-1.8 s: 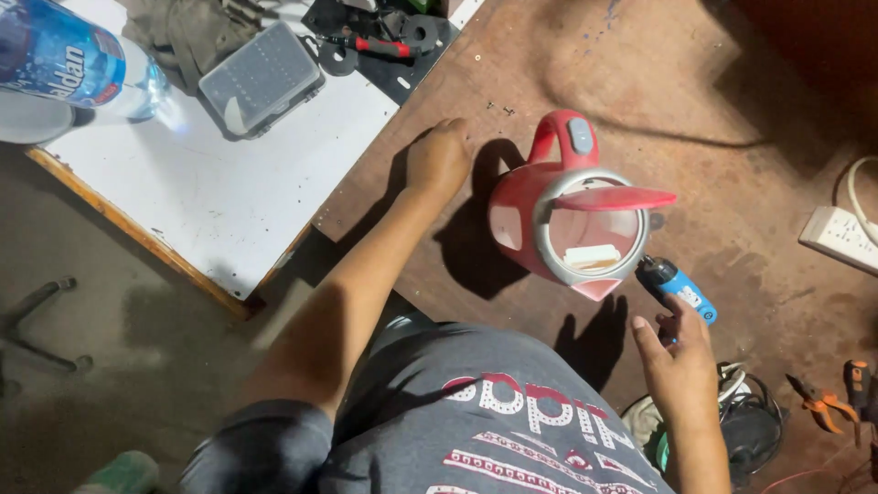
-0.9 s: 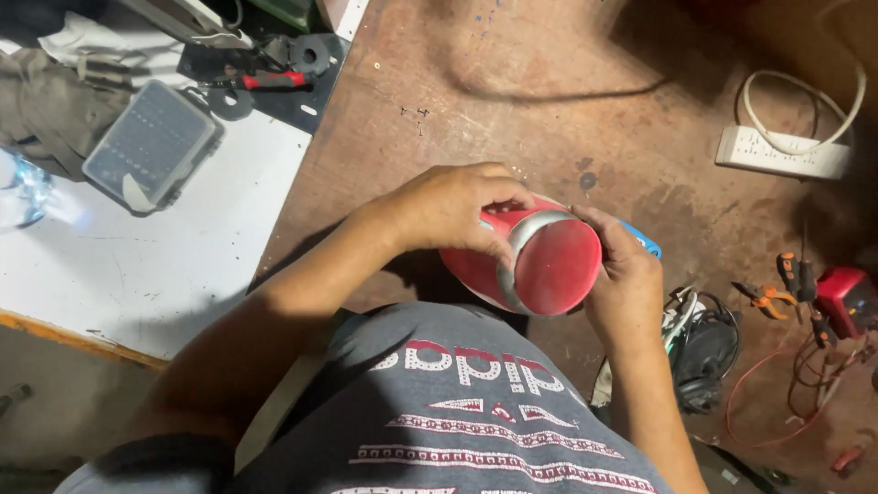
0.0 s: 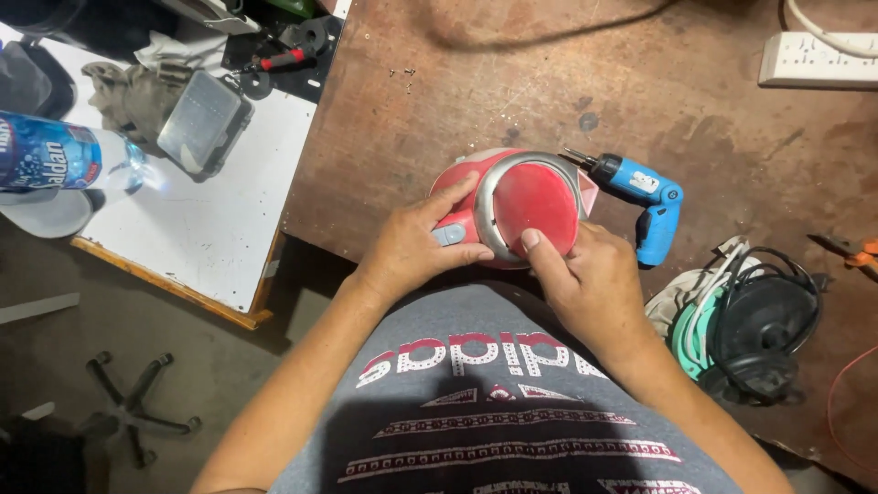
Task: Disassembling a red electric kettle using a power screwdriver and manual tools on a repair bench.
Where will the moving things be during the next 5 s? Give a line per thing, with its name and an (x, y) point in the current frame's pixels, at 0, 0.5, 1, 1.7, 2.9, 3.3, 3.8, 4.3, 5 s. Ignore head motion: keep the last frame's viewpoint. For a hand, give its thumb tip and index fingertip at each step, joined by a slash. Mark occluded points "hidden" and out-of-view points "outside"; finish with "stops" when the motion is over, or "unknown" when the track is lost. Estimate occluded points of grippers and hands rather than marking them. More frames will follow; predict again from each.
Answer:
red electric kettle: (510, 209) (511, 206) (464, 224) (469, 227) (482, 223) (475, 221) (479, 224) (480, 209) (488, 211)
left hand: (490, 260)/(476, 175) (498, 255)/(476, 172) (425, 268)/(410, 211) (415, 234)/(407, 229) (431, 249)/(420, 241) (423, 244)/(410, 242) (423, 248)/(416, 241) (464, 249)/(449, 237) (511, 250)/(452, 202)
right hand: (530, 234)/(543, 258) (525, 261)/(542, 234) (518, 228)/(527, 199) (504, 255)/(515, 258) (512, 250)/(541, 245) (508, 249)/(529, 249) (521, 255)/(531, 262) (526, 196)/(541, 220) (532, 182)/(539, 206)

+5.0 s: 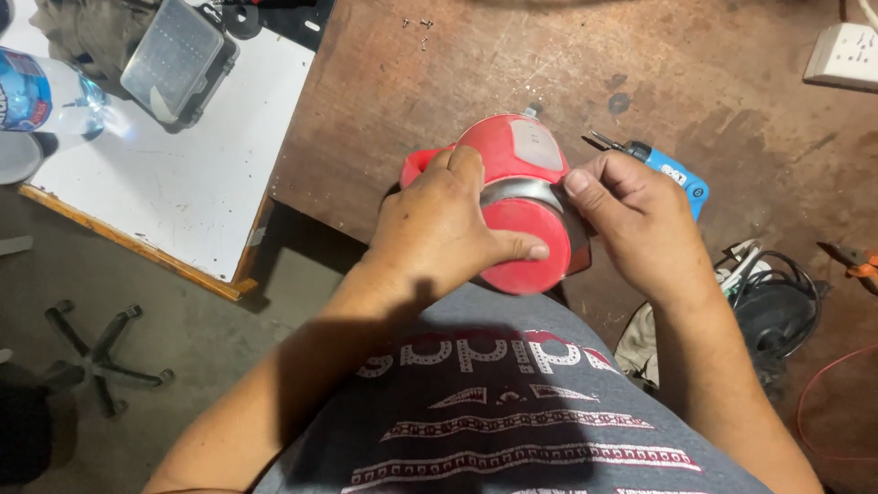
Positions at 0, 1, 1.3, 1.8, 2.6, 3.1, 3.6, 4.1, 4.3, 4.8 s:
red electric kettle: (510, 199) (507, 198) (526, 182) (540, 171) (539, 182) (544, 188) (551, 194) (558, 211) stops
left hand: (541, 251)/(477, 190) (496, 254)/(473, 198) (479, 251)/(471, 160) (540, 229)/(536, 127) (493, 236)/(502, 137) (522, 211)/(503, 154) (494, 241)/(505, 160) (478, 250)/(495, 226) (488, 234)/(495, 233) (483, 241)/(487, 232)
right hand: (571, 177)/(575, 204) (552, 196)/(553, 183) (599, 199)/(601, 171) (592, 242)/(580, 215) (607, 216)/(605, 213) (608, 223)/(604, 228) (632, 217)/(629, 218) (655, 199)/(645, 198) (656, 198)/(643, 201) (642, 210)/(646, 200)

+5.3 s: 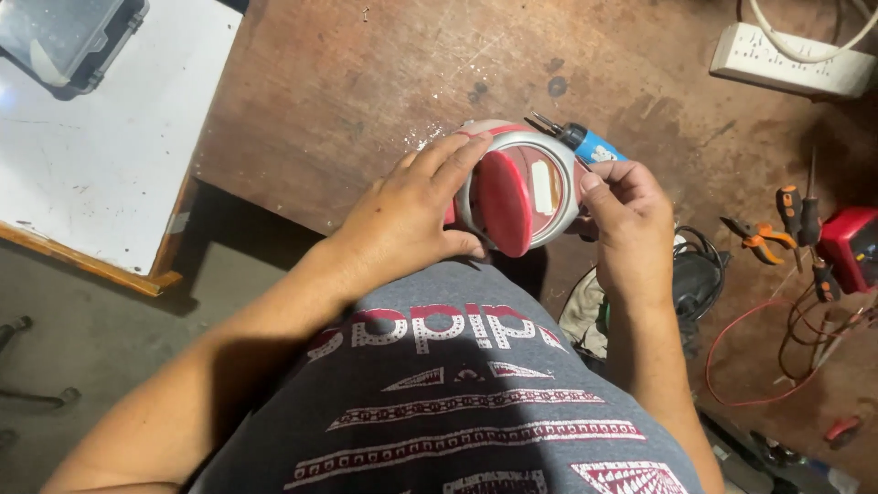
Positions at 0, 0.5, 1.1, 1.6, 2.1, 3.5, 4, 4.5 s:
red electric kettle: (513, 184) (509, 185) (499, 177) (513, 154) (491, 149) (392, 170) (376, 178) (373, 190)
left hand: (477, 257)/(488, 138) (460, 247)/(477, 136) (479, 111)/(496, 117) (484, 135)/(486, 123) (472, 171)/(465, 156) (327, 168)/(310, 176) (299, 173)/(295, 182) (288, 158)/(279, 177)
right hand: (585, 176)/(586, 173) (575, 182)/(580, 186) (570, 143)/(565, 140) (556, 194)/(573, 188) (523, 208)/(553, 195) (389, 230)/(390, 132) (390, 235)/(387, 143) (380, 248)/(372, 160)

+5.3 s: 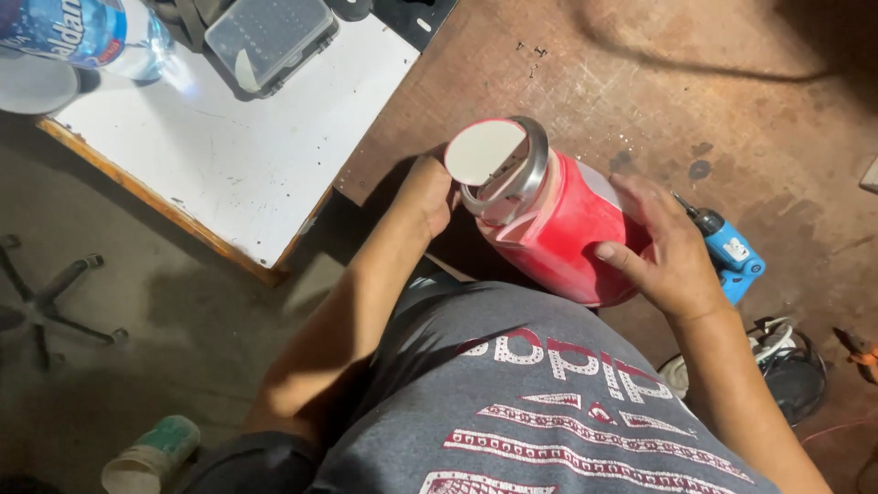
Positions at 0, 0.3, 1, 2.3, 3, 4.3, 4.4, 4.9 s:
red electric kettle: (560, 225) (543, 209) (579, 195) (576, 208) (579, 201) (572, 201) stops
left hand: (475, 154)/(481, 153) (486, 151)/(481, 168) (542, 234)/(569, 147) (540, 180)/(556, 145) (564, 156)/(596, 125) (556, 233)/(552, 161) (556, 238)/(551, 161) (569, 233)/(562, 184)
right hand: (598, 247)/(612, 181) (538, 203)/(552, 138) (661, 232)/(649, 205) (634, 255)/(633, 238) (633, 211)/(643, 233) (639, 211)/(647, 261) (636, 216)/(648, 265) (623, 217)/(636, 263)

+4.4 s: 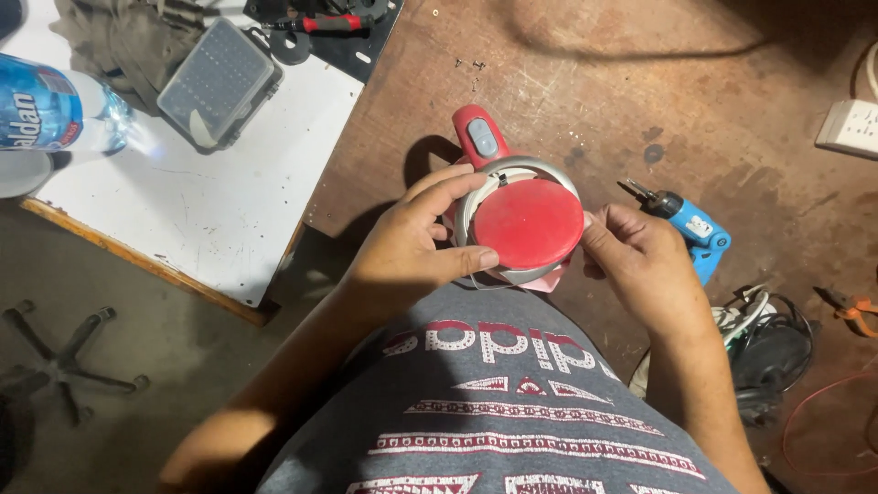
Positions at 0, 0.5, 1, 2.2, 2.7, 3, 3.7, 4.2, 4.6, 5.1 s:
red electric kettle: (513, 214) (512, 212) (507, 211) (558, 173) (546, 172) (611, 223) (591, 230) (555, 214) (554, 194) (576, 186)
left hand: (492, 255)/(486, 179) (505, 248)/(499, 199) (447, 157)/(461, 104) (596, 141)/(577, 161) (582, 124)/(576, 125) (559, 100)/(560, 110) (546, 140)/(541, 114) (586, 161)/(568, 149) (616, 203)/(628, 155) (625, 165)/(617, 142)
right hand: (579, 217)/(597, 261) (566, 220)/(586, 261) (577, 224)/(601, 263) (648, 213)/(623, 202) (606, 268)/(611, 226) (650, 272)/(651, 219) (657, 252)/(615, 257) (597, 246)/(563, 251) (608, 233)/(579, 245) (631, 219)/(635, 234)

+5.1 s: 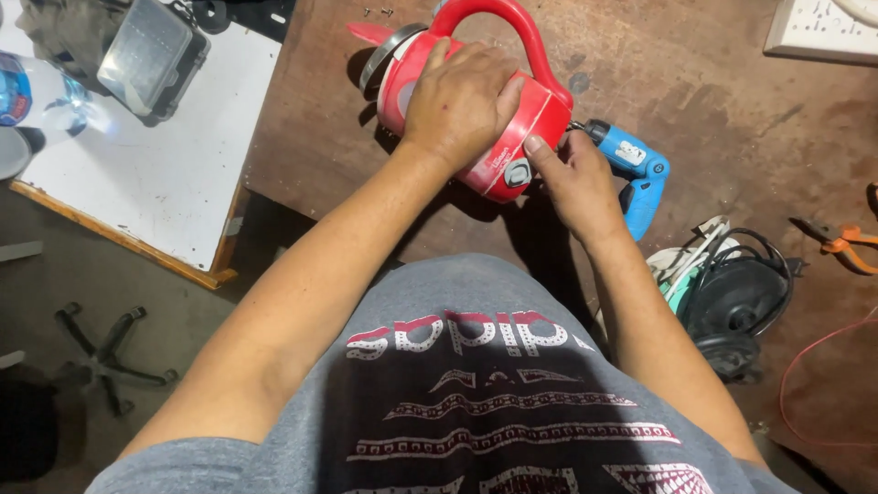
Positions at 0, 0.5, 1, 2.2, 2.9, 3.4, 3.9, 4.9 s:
red electric kettle: (475, 113) (471, 106) (467, 118) (472, 110) (469, 115) (464, 141) (449, 163) (457, 125)
left hand: (519, 82)/(514, 63) (522, 68)/(515, 69) (513, 95)/(499, 80) (536, 77)/(514, 42) (513, 104)/(505, 68) (493, 147)/(490, 102) (445, 160)/(438, 96) (412, 52)/(416, 37)
right hand: (531, 139)/(549, 161) (525, 162)/(521, 203) (525, 176)/(521, 209) (525, 174)/(542, 171) (525, 162)/(573, 133) (506, 204)/(563, 166) (486, 235)/(532, 192) (537, 218)/(531, 180)

